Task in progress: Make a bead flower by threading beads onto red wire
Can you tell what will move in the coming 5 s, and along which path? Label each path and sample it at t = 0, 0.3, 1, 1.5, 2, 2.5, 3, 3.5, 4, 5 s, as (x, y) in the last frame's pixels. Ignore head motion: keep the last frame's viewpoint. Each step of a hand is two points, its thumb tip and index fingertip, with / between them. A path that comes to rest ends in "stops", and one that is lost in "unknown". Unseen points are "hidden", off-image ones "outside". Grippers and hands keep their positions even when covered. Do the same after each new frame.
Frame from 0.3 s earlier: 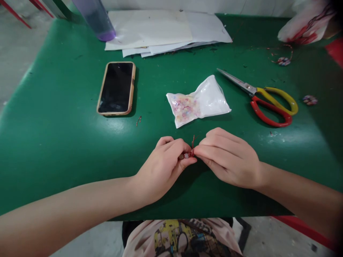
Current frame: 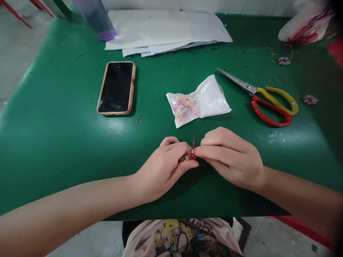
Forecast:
left hand: (198, 159)/(189, 168) (194, 156)/(198, 162) (187, 148)/(185, 155) (186, 152)/(189, 152) (184, 151)/(188, 149) (185, 155)/(189, 152) (187, 156)/(190, 153) (188, 156)/(193, 156) (187, 154)/(194, 157) (189, 154)/(195, 149)
right hand: (201, 154)/(193, 158) (199, 149)/(196, 145) (200, 149)/(197, 150) (201, 151)/(197, 154) (200, 151)/(194, 153) (202, 152)/(197, 155) (201, 153)/(198, 156) (201, 153)/(199, 158) (201, 153)/(201, 157) (201, 152)/(200, 154)

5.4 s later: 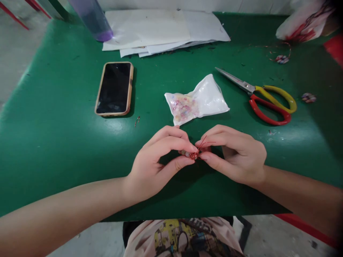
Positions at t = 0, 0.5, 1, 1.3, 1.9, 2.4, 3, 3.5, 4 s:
bead flower on red wire: (190, 154) (193, 155) (196, 155) (195, 155) (190, 152) (187, 150) (191, 144) (192, 147) (193, 148)
left hand: (191, 160)/(197, 156) (192, 158)/(190, 154) (194, 163)/(194, 161) (195, 163)/(193, 163) (193, 160)/(189, 160) (193, 165)/(189, 145) (191, 154)/(191, 142) (194, 159)/(191, 156) (194, 161)/(190, 159)
right hand: (200, 155)/(199, 150) (199, 159)/(196, 157) (204, 161)/(213, 168) (203, 164)/(213, 171) (202, 162)/(203, 167) (204, 154)/(207, 155) (205, 143)/(211, 140) (203, 146)/(210, 143) (201, 150)/(201, 137)

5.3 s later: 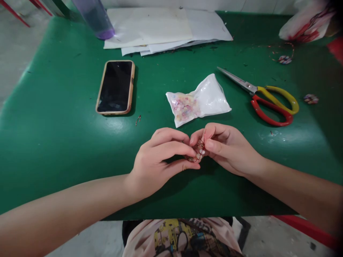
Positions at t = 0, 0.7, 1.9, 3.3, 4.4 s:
bead flower on red wire: (198, 153) (197, 151) (185, 126) (169, 120) (165, 119)
red and yellow handled scissors: (257, 92) (257, 92) (258, 91) (285, 85) (219, 129)
left hand: (198, 166)/(195, 160) (196, 161)/(196, 154) (179, 134)/(184, 127) (163, 119)/(168, 119) (154, 124)/(162, 120)
right hand: (206, 142)/(208, 145) (202, 144)/(206, 145) (266, 103)/(272, 93) (255, 111)/(268, 95) (214, 147)/(234, 117)

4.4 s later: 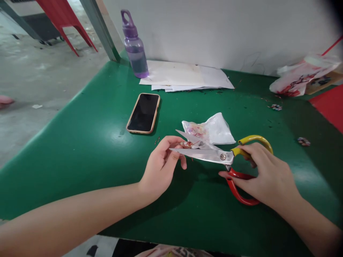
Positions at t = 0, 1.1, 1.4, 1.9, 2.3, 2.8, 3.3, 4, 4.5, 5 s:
bead flower on red wire: (186, 145) (191, 148) (192, 148) (190, 152) (185, 144) (187, 150) (198, 167) (206, 183) (205, 182) (205, 185)
red and yellow handled scissors: (227, 158) (227, 159) (226, 159) (228, 162) (264, 138) (229, 138) (230, 147) stops
left hand: (178, 147)/(184, 145) (186, 154)/(190, 153) (187, 154)/(190, 153) (185, 152)/(190, 154) (183, 144)/(186, 148) (183, 147)/(189, 150) (195, 161)/(202, 166) (206, 175)/(209, 182) (201, 176)/(210, 171) (203, 178)/(209, 177)
right hand: (222, 173)/(238, 150) (224, 169)/(236, 153) (222, 173)/(234, 153) (222, 175)/(234, 148) (240, 156)/(251, 144) (233, 156)/(242, 143) (237, 168)/(232, 158) (211, 184)/(207, 178) (210, 182)/(210, 177) (211, 180)/(207, 175)

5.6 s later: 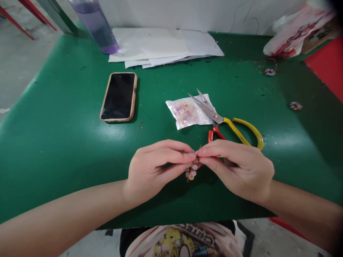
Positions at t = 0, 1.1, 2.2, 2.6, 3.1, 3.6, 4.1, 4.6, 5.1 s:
bead flower on red wire: (192, 170) (194, 171) (190, 168) (192, 169) (193, 172) (192, 172) (192, 173) (194, 178) (193, 175)
left hand: (190, 164)/(195, 166) (191, 164)/(196, 172) (188, 160)/(195, 159) (190, 161)/(196, 161) (189, 165)/(196, 172) (190, 164)/(199, 171) (191, 165)/(197, 168) (190, 171)/(202, 178) (190, 169)/(200, 175)
right hand: (201, 157)/(195, 160) (199, 159)/(196, 161) (201, 160)/(197, 156) (201, 156)/(198, 158) (201, 159)/(197, 162) (201, 159)/(198, 164) (200, 159)/(197, 164) (203, 165)/(199, 169) (202, 163)/(197, 167)

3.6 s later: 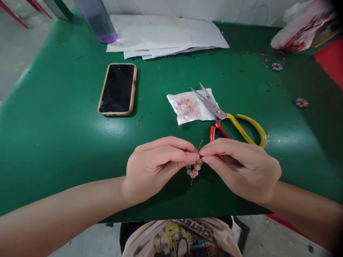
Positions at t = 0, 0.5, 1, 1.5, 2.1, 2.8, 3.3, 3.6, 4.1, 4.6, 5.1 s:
bead flower on red wire: (194, 168) (194, 169) (197, 174) (195, 172) (198, 170) (197, 173) (202, 171) (202, 170) (200, 169) (193, 166) (192, 165)
left hand: (191, 160)/(202, 167) (193, 161)/(200, 164) (192, 168)/(205, 175) (192, 165)/(203, 172) (197, 164)/(201, 162) (199, 171)/(203, 168) (197, 173)/(204, 172) (197, 173)/(204, 172) (198, 170)/(205, 173) (196, 162)/(201, 163) (194, 160)/(199, 160)
right hand: (204, 155)/(201, 160) (202, 155)/(200, 160) (206, 161)/(201, 166) (205, 160)/(200, 163) (205, 162)/(201, 161) (207, 163)/(203, 165) (208, 169)/(204, 166) (208, 167)/(205, 166) (208, 167)/(203, 171) (205, 161)/(200, 165) (204, 158)/(200, 161)

